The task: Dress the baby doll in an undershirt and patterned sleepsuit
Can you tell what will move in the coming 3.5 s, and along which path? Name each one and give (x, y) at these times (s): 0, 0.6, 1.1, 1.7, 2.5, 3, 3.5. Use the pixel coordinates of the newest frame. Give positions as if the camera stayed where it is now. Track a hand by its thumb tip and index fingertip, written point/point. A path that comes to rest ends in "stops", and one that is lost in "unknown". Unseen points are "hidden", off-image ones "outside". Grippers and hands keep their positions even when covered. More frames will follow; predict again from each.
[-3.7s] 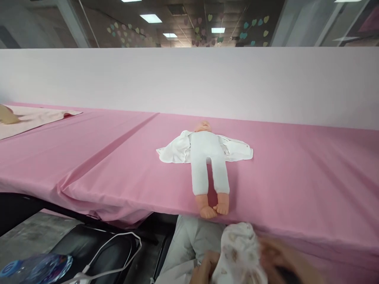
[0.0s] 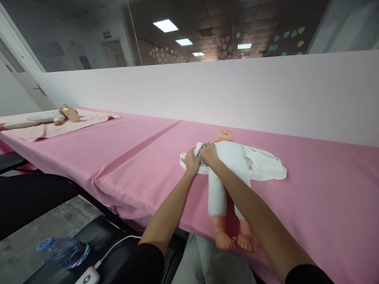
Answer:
left hand: (195, 158)/(195, 148) (194, 157)/(197, 150) (191, 156)/(193, 148) (193, 155)/(195, 146) (194, 155)/(195, 145) (194, 151)/(190, 148) (203, 152)/(195, 146)
right hand: (203, 153)/(202, 148) (204, 150)/(201, 148) (207, 149)/(203, 146) (210, 148)/(205, 142) (211, 148)/(206, 143) (211, 148)/(204, 143) (223, 144)/(227, 142)

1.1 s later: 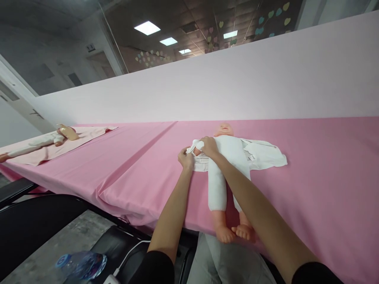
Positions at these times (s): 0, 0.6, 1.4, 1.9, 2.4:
left hand: (190, 155)/(190, 147) (192, 154)/(192, 145) (192, 154)/(191, 144) (192, 150)/(187, 147) (200, 150)/(192, 145)
right hand: (204, 146)/(200, 143) (207, 145)/(202, 139) (208, 145)/(203, 140) (208, 145)/(200, 140) (219, 138)/(224, 136)

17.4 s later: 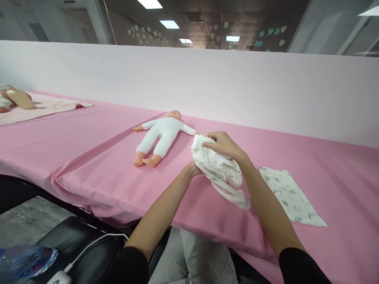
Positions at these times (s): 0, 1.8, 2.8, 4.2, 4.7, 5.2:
patterned snap-front baby top: (218, 166) (216, 163) (221, 163) (246, 152) (212, 161) (213, 153)
right hand: (205, 144)/(208, 145) (233, 128)/(226, 127) (241, 136)/(235, 138) (343, 99)/(338, 106) (241, 145)/(241, 145) (239, 144)/(239, 143)

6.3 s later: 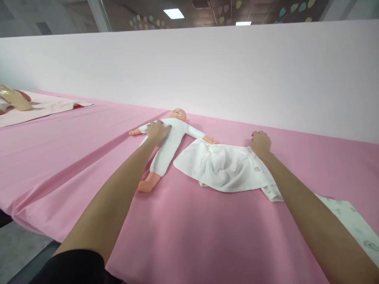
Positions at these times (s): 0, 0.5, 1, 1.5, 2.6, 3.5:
baby doll with white body: (167, 136) (166, 138) (177, 135) (231, 158) (236, 164) (238, 168)
patterned snap-front baby top: (225, 166) (225, 166) (225, 166) (225, 166) (234, 183) (235, 171)
left hand: (171, 126)/(164, 125) (164, 132)/(153, 138) (179, 126)/(169, 129) (226, 152)/(209, 142) (221, 167)/(221, 169) (210, 150)/(210, 148)

